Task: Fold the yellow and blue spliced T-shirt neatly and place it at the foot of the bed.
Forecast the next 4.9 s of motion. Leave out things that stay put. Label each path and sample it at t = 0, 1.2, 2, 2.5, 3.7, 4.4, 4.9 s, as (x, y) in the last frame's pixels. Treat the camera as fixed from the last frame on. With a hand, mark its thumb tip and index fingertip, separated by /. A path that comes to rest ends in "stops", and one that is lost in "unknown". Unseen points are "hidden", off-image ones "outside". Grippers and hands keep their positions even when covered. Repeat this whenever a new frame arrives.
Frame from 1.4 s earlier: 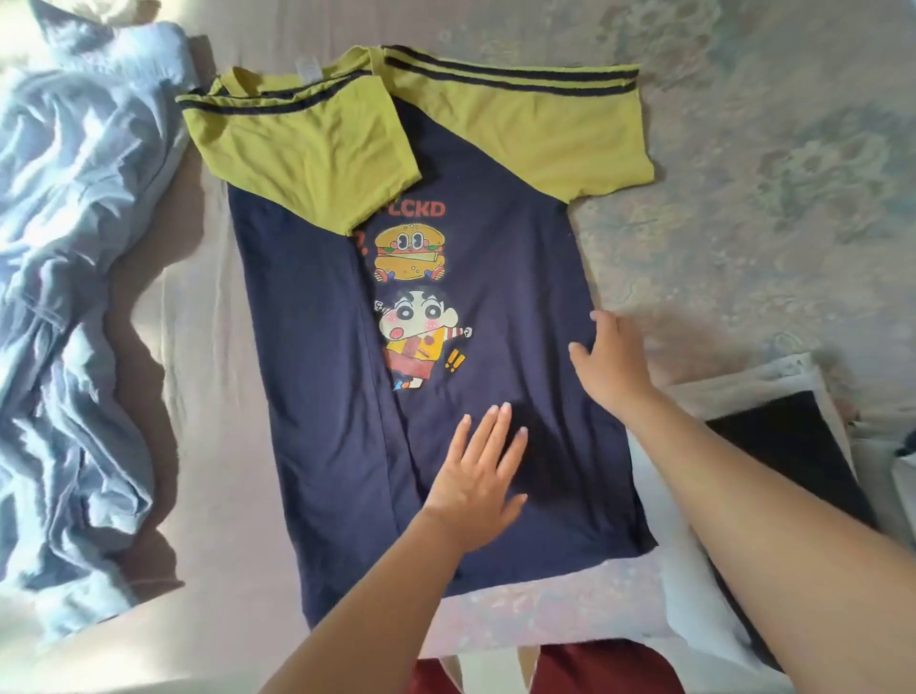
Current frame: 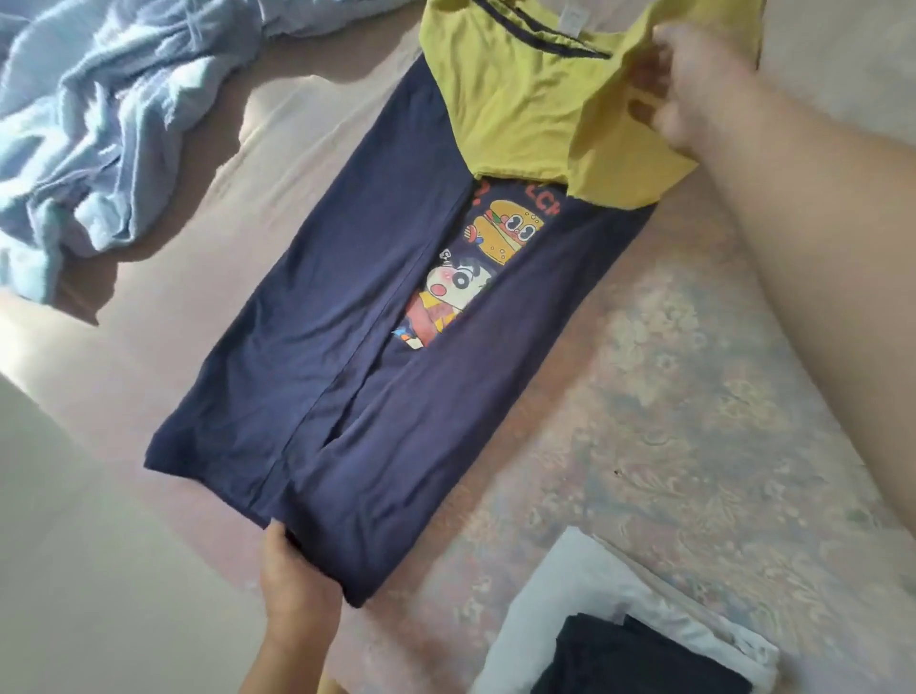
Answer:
navy and yellow T-shirt: (437, 301) (431, 295) (398, 287) (327, 418) (400, 307) (405, 294) (375, 316)
left hand: (287, 502)/(317, 471) (370, 503)/(361, 447) (171, 430)/(185, 437) (70, 601)/(91, 598) (307, 291)/(302, 281) (195, 396)/(190, 398) (146, 397)/(154, 404)
right hand: (642, 45)/(637, 51) (409, 464)/(427, 416) (342, 597)/(359, 510) outside (485, 400)/(503, 395) (437, 524)/(440, 536) (470, 569)/(452, 585)

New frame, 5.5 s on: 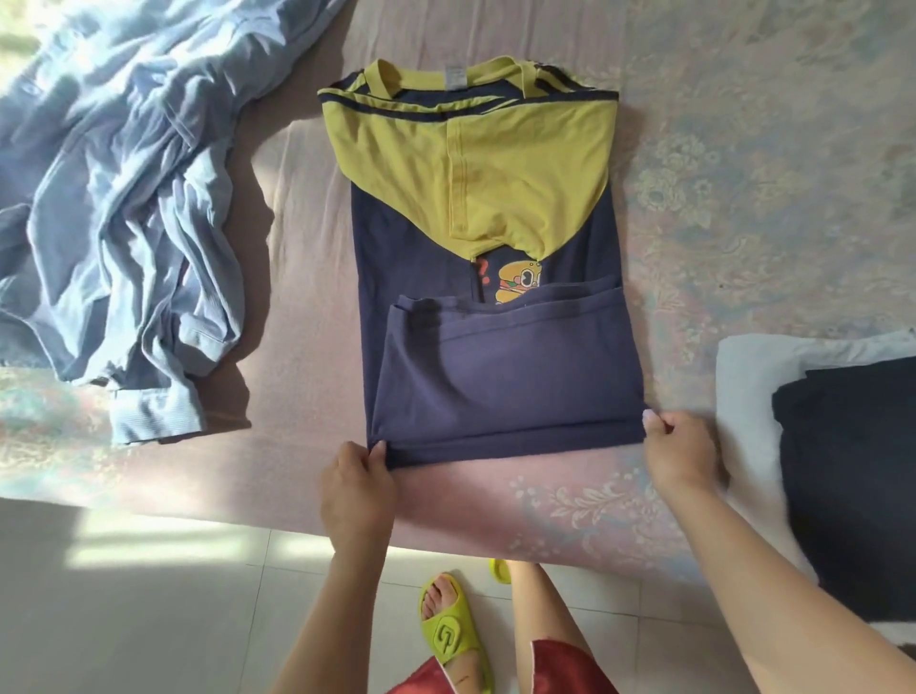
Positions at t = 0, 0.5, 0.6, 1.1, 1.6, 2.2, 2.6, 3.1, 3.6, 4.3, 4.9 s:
navy and yellow T-shirt: (490, 272) (490, 266) (490, 266) (488, 261) (492, 230) (482, 194) (479, 202) (478, 198) (478, 258) (482, 288) (480, 246)
left hand: (369, 444)/(365, 468) (399, 369)/(389, 329) (390, 358)/(365, 333) (379, 314)/(363, 304) (346, 210)/(336, 220) (332, 71)/(335, 84) (355, 110)/(328, 69) (365, 332)/(370, 334) (337, 385)/(334, 395) (381, 411)/(389, 385) (353, 242)/(349, 274)
right hand: (661, 414)/(657, 436) (587, 328)/(597, 308) (595, 314)/(608, 298) (598, 287)/(611, 278) (616, 176)/(627, 196) (601, 59)/(600, 81) (528, 142)/(529, 98) (615, 300)/(618, 317) (648, 354)/(647, 375) (631, 373)/(582, 357) (605, 224)/(601, 241)

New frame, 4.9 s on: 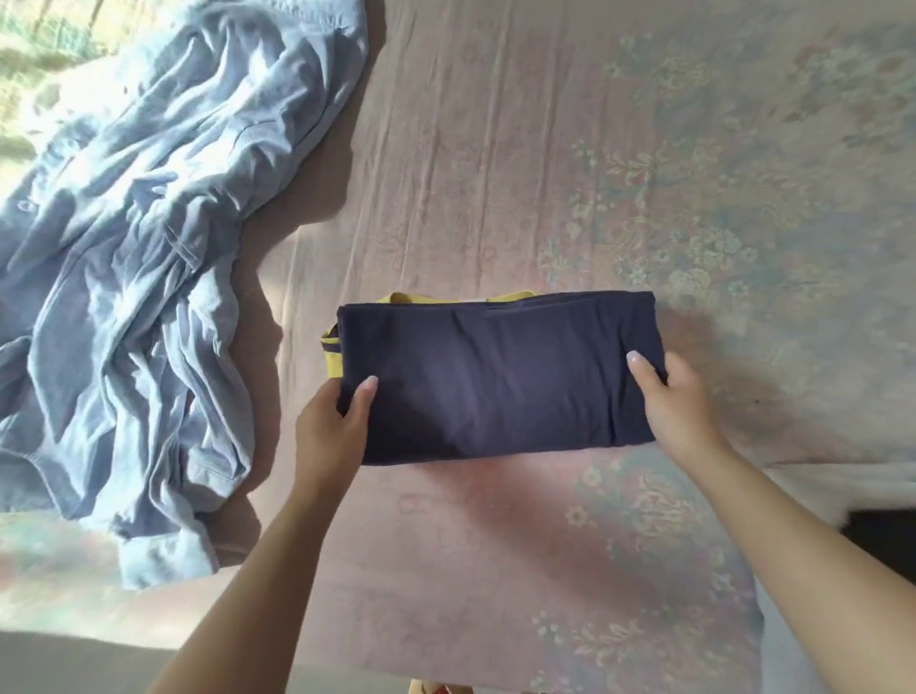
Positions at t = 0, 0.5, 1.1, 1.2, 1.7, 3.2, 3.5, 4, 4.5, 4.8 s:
navy and yellow T-shirt: (498, 378) (493, 372) (486, 369) (488, 374) (576, 368) (596, 363) (730, 392) hidden outside outside
left hand: (364, 376)/(361, 413) (448, 365)/(427, 318) (404, 367)/(351, 320) (381, 362)/(303, 344) (501, 332)/(491, 337) (524, 380)/(565, 354) (598, 418)/(622, 390) outside outside outside
right hand: (632, 352)/(627, 367) (558, 352)/(580, 308) (561, 357)/(597, 314) (519, 388)/(550, 340) (579, 393)/(557, 367) (568, 466)/(599, 378) (642, 487)/(702, 386) outside outside outside

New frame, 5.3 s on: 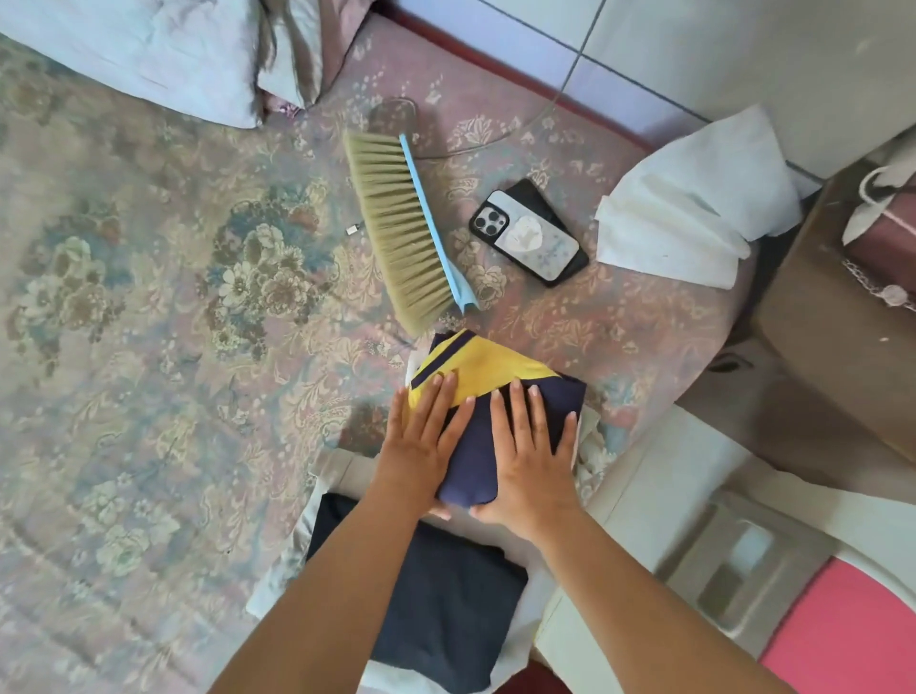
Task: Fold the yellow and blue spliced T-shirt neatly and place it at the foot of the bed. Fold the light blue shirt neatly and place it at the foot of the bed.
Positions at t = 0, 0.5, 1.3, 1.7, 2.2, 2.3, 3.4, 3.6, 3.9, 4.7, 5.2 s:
navy and yellow T-shirt: (490, 415) (485, 424) outside hidden hidden hidden hidden hidden hidden hidden hidden
left hand: (464, 473)/(458, 387) (464, 487)/(463, 386) outside outside outside outside outside outside outside outside outside
right hand: (473, 532)/(509, 417) (470, 509)/(505, 391) outside outside outside outside outside outside outside outside outside

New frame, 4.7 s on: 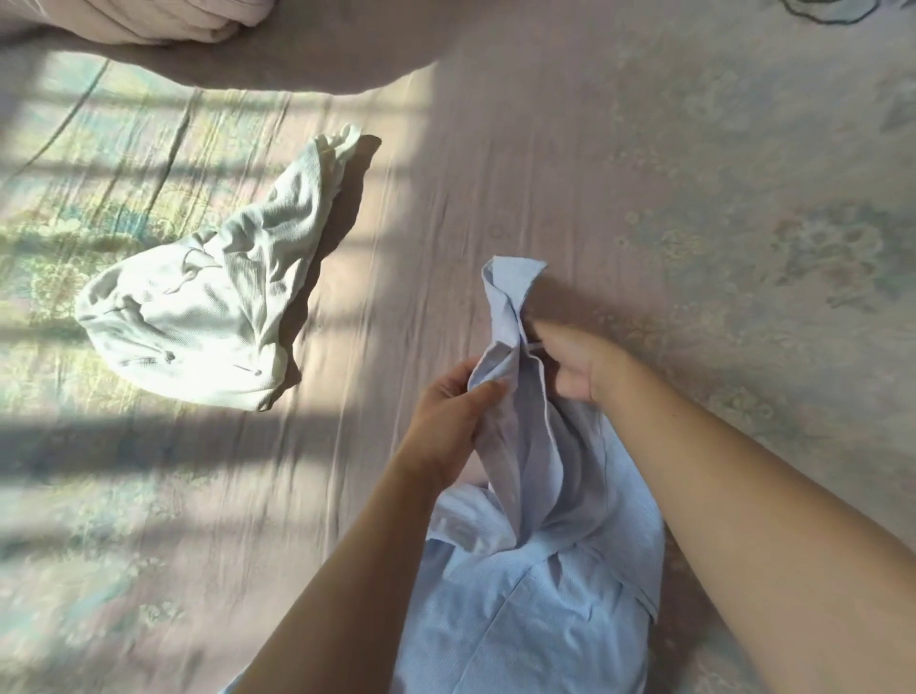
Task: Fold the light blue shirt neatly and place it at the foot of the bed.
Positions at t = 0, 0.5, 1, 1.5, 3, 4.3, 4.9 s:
light blue button-up shirt: (537, 537) (503, 567) hidden hidden hidden hidden hidden
left hand: (509, 387)/(516, 373) (296, 413)/(284, 350) unknown
right hand: (505, 310)/(495, 334) (741, 294)/(746, 308) unknown

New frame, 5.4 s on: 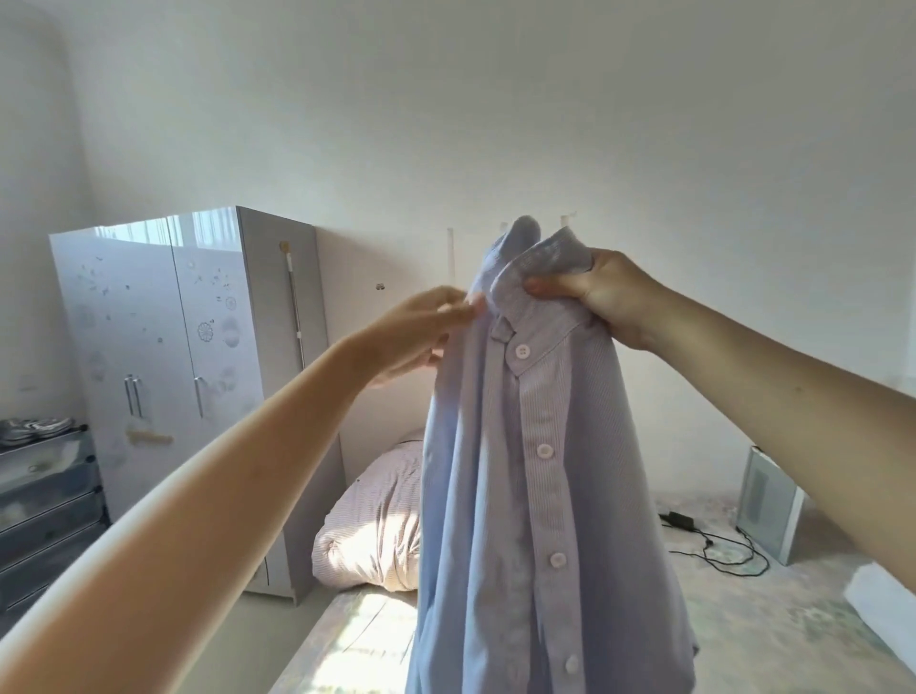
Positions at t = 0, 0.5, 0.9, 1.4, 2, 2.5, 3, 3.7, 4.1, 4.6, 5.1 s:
light blue button-up shirt: (544, 486) (551, 499) (531, 528) (553, 577) outside outside outside outside outside stops
left hand: (490, 302)/(495, 321) (410, 355)/(409, 375) (404, 395)/(418, 390) (411, 374)/(384, 426) (494, 608)/(478, 643) outside outside outside outside outside outside
right hand: (522, 290)/(520, 274) (574, 303)/(576, 287) (590, 316)/(593, 304) (649, 325)/(657, 348) (616, 584)/(647, 613) outside outside outside outside outside outside

